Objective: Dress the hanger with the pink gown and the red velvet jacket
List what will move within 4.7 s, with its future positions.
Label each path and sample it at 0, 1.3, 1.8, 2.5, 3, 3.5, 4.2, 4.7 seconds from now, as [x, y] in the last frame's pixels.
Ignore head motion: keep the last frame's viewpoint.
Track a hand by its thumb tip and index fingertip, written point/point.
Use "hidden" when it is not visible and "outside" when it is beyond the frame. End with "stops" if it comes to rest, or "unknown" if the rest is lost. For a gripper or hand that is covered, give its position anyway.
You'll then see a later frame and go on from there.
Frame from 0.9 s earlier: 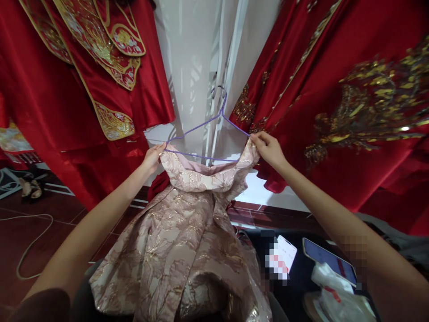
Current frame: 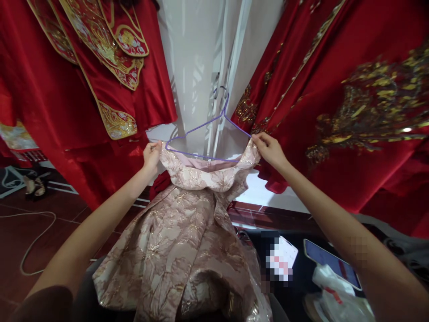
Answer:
red velvet jacket: [160, 184] [160, 184] [160, 184] [160, 184] [160, 184] [160, 183] [153, 167] [168, 167]
left hand: [162, 142]/[160, 146] [161, 144]/[159, 143] [164, 133]/[161, 133] [159, 142]/[156, 138] [188, 130]/[189, 127] [165, 178]/[169, 170] [162, 137]/[160, 140] [181, 139]/[178, 136]

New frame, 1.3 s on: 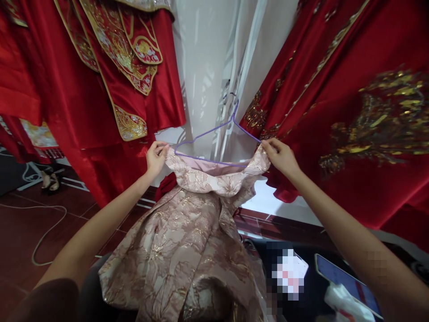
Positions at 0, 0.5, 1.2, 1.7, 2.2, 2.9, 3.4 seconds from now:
red velvet jacket: [166, 186] [166, 186] [166, 186] [166, 186] [167, 185] [161, 169] [178, 170]
left hand: [170, 147]/[167, 146] [174, 137]/[171, 136] [168, 145]/[165, 141] [197, 135]/[198, 132] [171, 180]/[176, 173] [171, 140]/[169, 143] [189, 143]/[186, 140]

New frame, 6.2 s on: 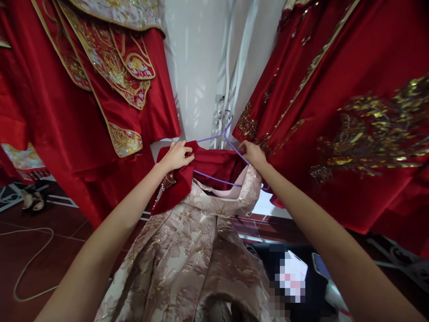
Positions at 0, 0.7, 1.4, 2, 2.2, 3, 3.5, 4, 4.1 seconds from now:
red velvet jacket: [201, 168] [210, 169] [220, 168] [222, 170] [223, 171] [221, 180] [219, 183] stops
purple wire hanger: [221, 157] [224, 153] [228, 152] [227, 137] stops
left hand: [193, 156]/[190, 158] [197, 158]/[194, 160] [201, 161]/[197, 163] [201, 163]/[198, 163] [202, 162]/[198, 163] [217, 176]/[216, 170] [218, 179]/[216, 176] stops
right hand: [242, 157]/[240, 151] [276, 171]/[272, 165] [278, 166]/[282, 162] [225, 174]/[224, 178] [221, 179]/[226, 182] [228, 171]/[226, 167] [223, 177]/[221, 172] [224, 174]/[222, 167] [225, 174]/[222, 167]

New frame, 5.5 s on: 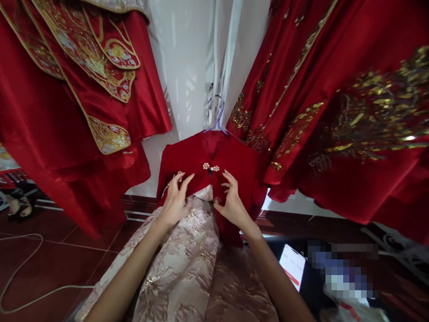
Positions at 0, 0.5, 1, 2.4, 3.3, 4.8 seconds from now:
left hand: [189, 197]/[193, 176] [175, 177]/[178, 172] [204, 200]/[208, 197] [184, 188]/[182, 180] [182, 188]/[182, 183] [187, 212]/[186, 208]
right hand: [217, 198]/[226, 175] [219, 203]/[224, 177] [242, 196]/[241, 186] [189, 185]/[185, 168] [188, 183]/[180, 172] [193, 208]/[199, 210]

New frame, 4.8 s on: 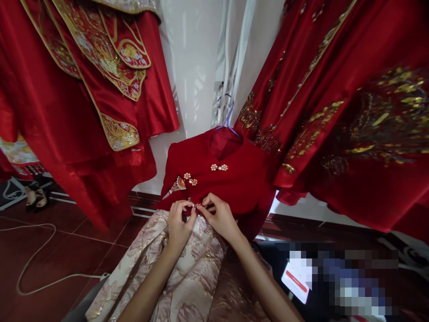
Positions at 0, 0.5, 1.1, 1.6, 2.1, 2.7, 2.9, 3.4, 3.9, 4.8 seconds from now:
left hand: [192, 210]/[192, 206] [194, 212]/[194, 206] [193, 210]/[193, 206] [187, 208]/[179, 201] [194, 210]/[192, 204] [197, 211]/[196, 207] [197, 212]/[196, 207] [197, 212]/[195, 211] [197, 211]/[195, 206] [196, 212]/[195, 214]
right hand: [199, 206]/[205, 208] [199, 206]/[203, 208] [200, 206]/[203, 207] [206, 229]/[203, 206] [216, 230]/[215, 211] [207, 215]/[208, 205] [207, 214]/[206, 207] [205, 210]/[204, 207] [206, 206]/[203, 206] [203, 211]/[202, 208]

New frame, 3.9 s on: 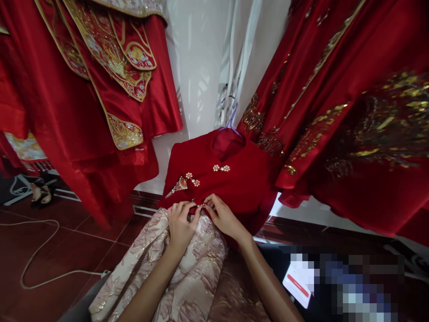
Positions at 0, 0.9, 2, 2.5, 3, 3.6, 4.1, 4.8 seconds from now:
red velvet jacket: [220, 179] [219, 179] [219, 181] [221, 182] [224, 185] [223, 184] [220, 184] [230, 158]
left hand: [199, 211]/[197, 206] [198, 211]/[197, 213] [198, 181]/[198, 183] [209, 185]/[202, 173] [225, 171]/[224, 170] [224, 168]/[227, 167] [217, 161]/[221, 159] [176, 145]/[178, 137]
right hand: [208, 206]/[205, 206] [205, 211]/[204, 208] [211, 222]/[210, 219] [219, 225]/[217, 225] [225, 226]/[218, 222] [232, 213]/[225, 207] [227, 141]/[230, 142] [262, 157]/[269, 166]

